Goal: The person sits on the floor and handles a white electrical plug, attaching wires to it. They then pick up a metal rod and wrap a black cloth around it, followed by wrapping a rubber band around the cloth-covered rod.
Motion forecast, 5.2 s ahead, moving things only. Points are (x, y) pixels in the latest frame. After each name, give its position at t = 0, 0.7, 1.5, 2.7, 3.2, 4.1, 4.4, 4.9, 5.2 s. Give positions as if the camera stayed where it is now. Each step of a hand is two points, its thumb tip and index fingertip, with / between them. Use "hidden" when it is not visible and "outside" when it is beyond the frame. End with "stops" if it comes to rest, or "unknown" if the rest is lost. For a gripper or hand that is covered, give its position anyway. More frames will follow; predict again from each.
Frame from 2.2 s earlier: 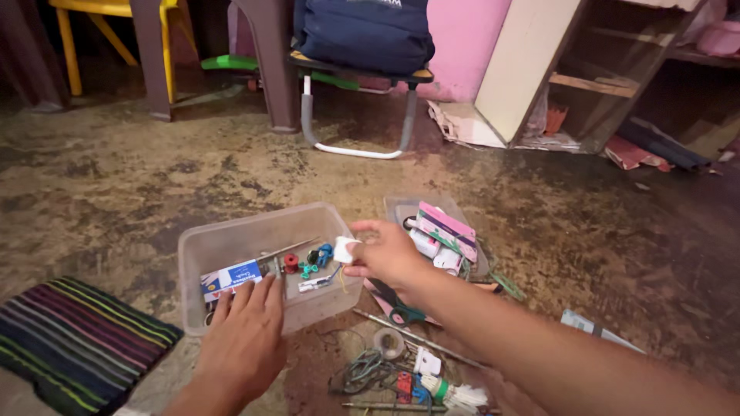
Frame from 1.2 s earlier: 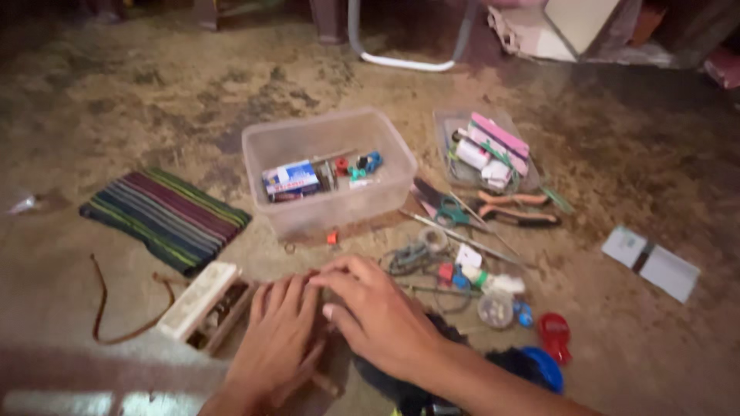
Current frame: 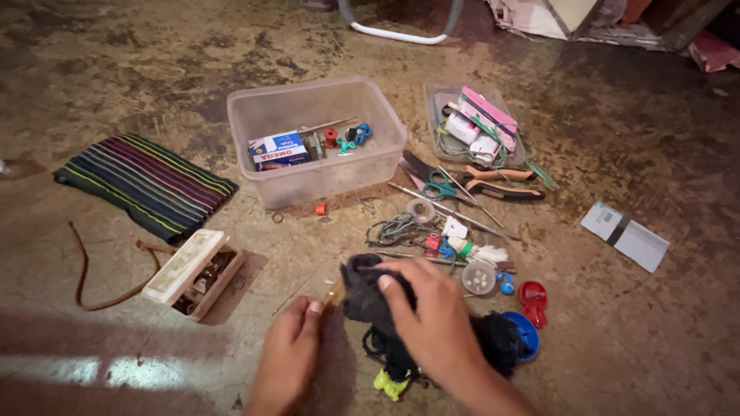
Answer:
amber and red tester screwdriver: (332, 296) (328, 300) (324, 304) (305, 274) (316, 286) (338, 308) (335, 295) (329, 297) (329, 298)
black cloth: (387, 314) (427, 318) (437, 319) (410, 325) (437, 346) (392, 331) (389, 316) (428, 314) (429, 315)
left hand: (314, 302)/(322, 310) (327, 301)/(325, 313) (311, 296)/(320, 310) (303, 299)/(322, 281) (312, 285)/(331, 303) (325, 300)/(331, 308) (330, 295)/(319, 307) (316, 290)/(318, 321) (317, 292)/(320, 323)
right hand: (387, 285)/(384, 272) (352, 299)/(339, 291) (352, 282)/(346, 271) (313, 320)/(316, 278) (350, 318)/(327, 299) (375, 289)/(361, 282) (384, 264)/(381, 250) (362, 274)/(351, 270) (357, 283)/(352, 280)

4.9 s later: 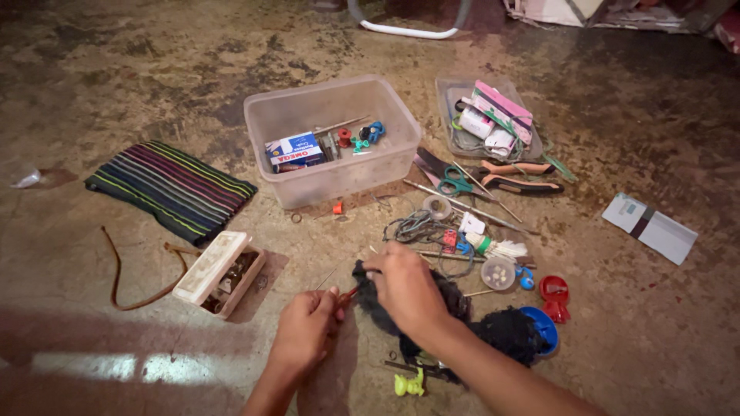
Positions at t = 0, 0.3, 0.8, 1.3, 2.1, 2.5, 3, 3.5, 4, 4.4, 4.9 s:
amber and red tester screwdriver: (346, 297) (346, 298) (346, 294) (343, 296) (355, 303) (351, 296) (347, 288) (347, 293) (347, 298) (348, 299) (336, 285)
black cloth: (445, 312) (446, 313) (450, 315) (446, 311) (456, 317) (444, 322) (404, 291) (426, 316) (384, 302) (382, 303) (394, 295)
left hand: (333, 290)/(336, 320) (334, 292)/(338, 322) (333, 290)/(337, 321) (333, 289)/(336, 319) (349, 310)/(339, 322) (331, 302)/(333, 316) (328, 304)/(330, 329) (332, 306)/(341, 306) (335, 307)/(335, 326) (338, 306)/(336, 327) (326, 298)/(336, 319)
right hand: (378, 274)/(367, 270) (374, 283)/(368, 280) (379, 285)/(371, 276) (372, 285)/(362, 278) (386, 292)/(375, 281) (366, 268)/(371, 257) (408, 223)/(401, 224) (343, 277)/(358, 263) (360, 254)/(363, 252) (375, 255)/(364, 268) (407, 242)/(394, 247)

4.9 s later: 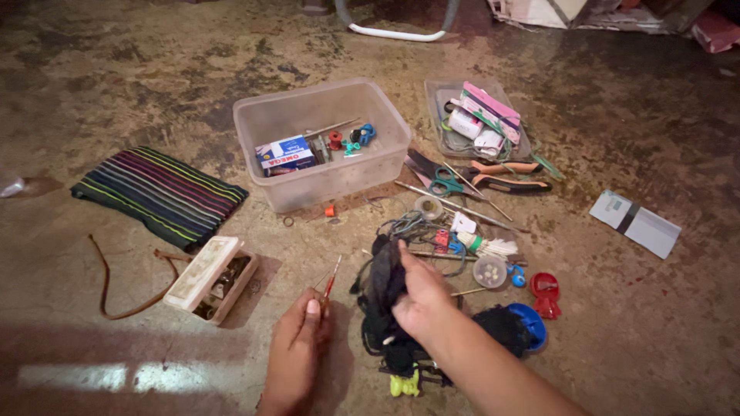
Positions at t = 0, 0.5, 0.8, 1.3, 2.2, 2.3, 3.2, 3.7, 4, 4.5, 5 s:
amber and red tester screwdriver: (328, 287) (336, 301) (305, 312) (324, 287) (443, 99) (481, 102) (418, 183) (409, 268) (410, 243) (409, 227) (419, 247)
black cloth: (386, 295) (424, 321) (426, 314) (383, 318) (464, 197) (491, 166) (439, 198) (428, 262) (441, 259) (416, 278) (434, 278)
left hand: (319, 300)/(328, 321) (319, 298)/(334, 315) (284, 290)/(305, 292) (295, 290)/(295, 290) (387, 9)/outside outside (397, 156)/(381, 156) (413, 291)/(414, 285) (431, 291)/(430, 282) (415, 271)/(425, 284) (429, 259)/(438, 267)
right hand: (398, 242)/(386, 248) (333, 292)/(341, 284) (329, 319)/(321, 305) (369, 282)/(359, 260) (546, 121)/(526, 110) (610, 36)/(602, 27) (503, 70)/(485, 89) (462, 234)/(442, 203) (491, 226)/(503, 222) (436, 268)/(419, 254) (437, 246)/(422, 235)

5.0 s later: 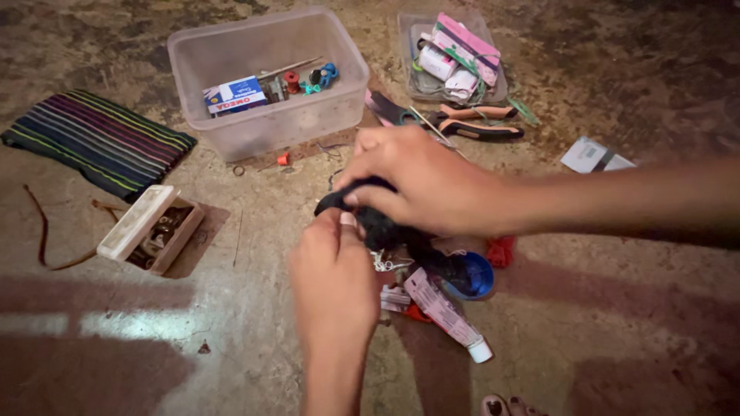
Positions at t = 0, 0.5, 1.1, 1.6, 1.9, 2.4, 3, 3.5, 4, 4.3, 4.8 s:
amber and red tester screwdriver: (349, 197) (358, 220) (365, 229) (342, 230) (342, 187) (368, 37) (327, 55) (299, 94) hidden hidden hidden
black cloth: (384, 229) (392, 216) (399, 210) (395, 254) (395, 228) stops
long metal rod: (410, 146) (410, 146) (410, 146) (410, 146) (410, 146) (410, 146) (410, 146) (410, 146) (410, 146) (410, 146) (425, 147)
left hand: (346, 210)/(361, 219) (314, 214)/(323, 241) (288, 220)/(299, 218) (294, 213)/(294, 205) (303, 170)/(308, 162) outside/(320, 9) (296, 83)/(276, 69) (279, 89)/(273, 84) (280, 82)/(277, 88) (277, 82)/(269, 86) (404, 176)/(402, 127)
right hand: (359, 197)/(346, 185) (395, 236)/(403, 215) (387, 167)/(403, 182) (371, 239)/(361, 220) (365, 191)/(357, 160) (397, 53)/(392, 77) (355, 51)/(346, 51) (317, 89)/(305, 92) (325, 113)/(319, 113) (330, 91)/(315, 95) (461, 174)/(449, 164)

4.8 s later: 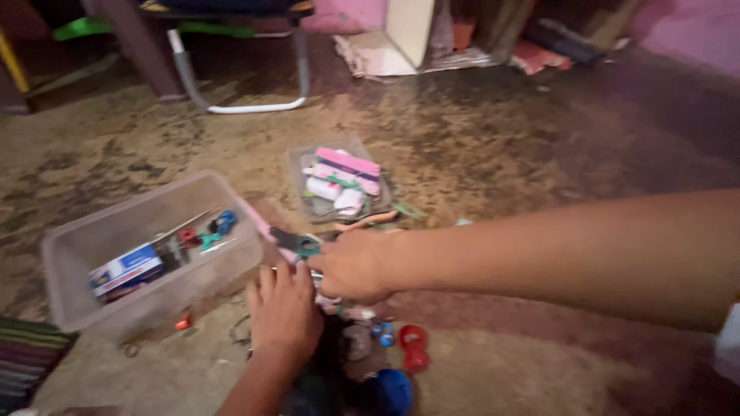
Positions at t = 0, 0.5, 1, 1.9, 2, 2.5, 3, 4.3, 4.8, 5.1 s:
black cloth: (324, 376) (324, 376) (324, 376) (280, 366) (288, 370) (324, 390) (305, 382) (209, 371) (216, 362) (242, 361)
long metal rod: (332, 273) (327, 273) (314, 276) (341, 270) (346, 276) (200, 320) hidden hidden hidden hidden
left hand: (309, 305)/(298, 261) (322, 364)/(331, 300) (317, 330)/(331, 289) (327, 337)/(321, 291) (342, 328)/(312, 287) (7, 359)/(131, 342) (93, 353)/(139, 387) (159, 350)/(190, 333) (199, 349)/(233, 359) (214, 341)/(246, 353)
right hand: (355, 292)/(344, 285) (432, 290)/(424, 285) (364, 281)/(367, 278) (387, 278)/(388, 272) (393, 283)/(385, 275) (310, 362)/(316, 345) (316, 381)/(292, 352) (157, 348)/(136, 330) (191, 357)/(174, 334) (221, 337)/(206, 326)

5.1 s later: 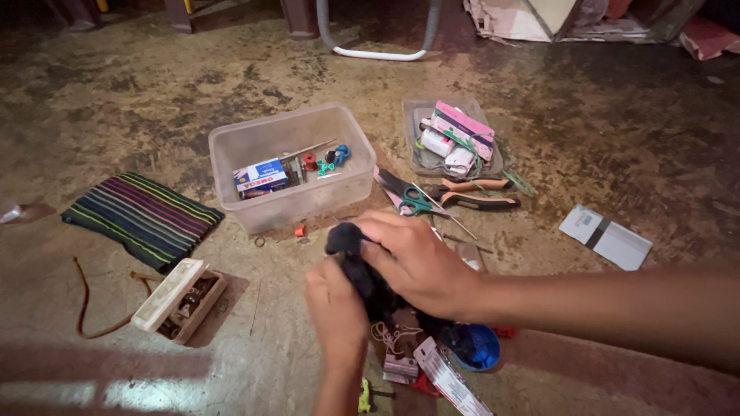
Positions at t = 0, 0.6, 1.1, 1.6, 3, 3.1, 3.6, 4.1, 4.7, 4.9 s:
black cloth: (368, 275) (370, 237) (349, 261) (381, 276) (343, 282) (339, 262) (354, 288) (375, 278) (392, 305) (390, 299)
long metal rod: hidden (326, 266) (311, 228) (392, 289) (314, 253) (313, 238) (379, 303) (412, 310) (333, 247) (289, 247)
left hand: (330, 256)/(349, 276) (272, 260)/(310, 254) (313, 227)/(335, 213) (300, 220)/(334, 222) (282, 248)/(319, 214) (289, 227)/(332, 185) (296, 211)/(317, 224) (304, 208)/(328, 215) (271, 222)/(304, 232) (209, 223)/(220, 238)
right hand: (359, 248)/(342, 236) (365, 176)/(347, 186) (354, 262)/(328, 223) (352, 236)/(351, 274) (369, 299)/(350, 281) (356, 266)/(344, 251) (365, 281)/(347, 258) (345, 243)/(324, 225) (384, 273)/(385, 269) (383, 270)/(386, 274)

